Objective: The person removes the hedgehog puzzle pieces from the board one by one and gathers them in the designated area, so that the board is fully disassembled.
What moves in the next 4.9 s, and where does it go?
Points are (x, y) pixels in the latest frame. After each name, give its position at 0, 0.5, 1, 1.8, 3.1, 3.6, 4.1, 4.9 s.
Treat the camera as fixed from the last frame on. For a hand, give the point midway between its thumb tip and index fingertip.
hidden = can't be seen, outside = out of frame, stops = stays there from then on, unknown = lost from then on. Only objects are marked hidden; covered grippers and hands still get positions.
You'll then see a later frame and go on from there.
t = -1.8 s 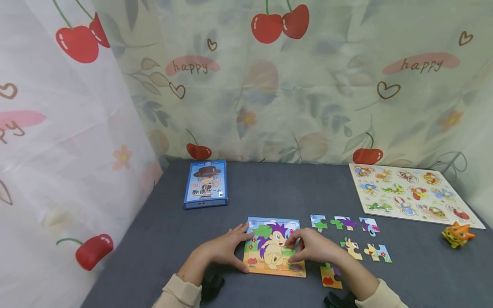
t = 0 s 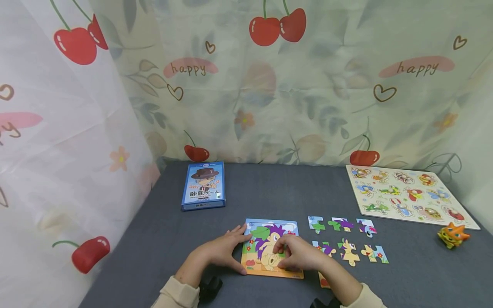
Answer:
yellow hedgehog-belly puzzle piece: (270, 262) (270, 261) (269, 257) (281, 257) (336, 265) (352, 273) (359, 279) (357, 280)
right hand: (275, 256) (274, 256) (275, 252) (285, 249) (337, 254) (351, 260) (358, 266) (355, 269)

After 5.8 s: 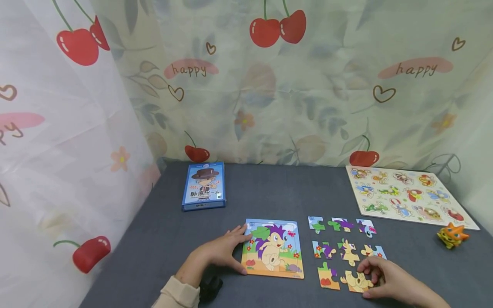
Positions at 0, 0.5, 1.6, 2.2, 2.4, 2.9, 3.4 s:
right hand: (355, 275) (355, 275) (297, 250) (286, 251) (286, 251) (286, 248) (291, 246)

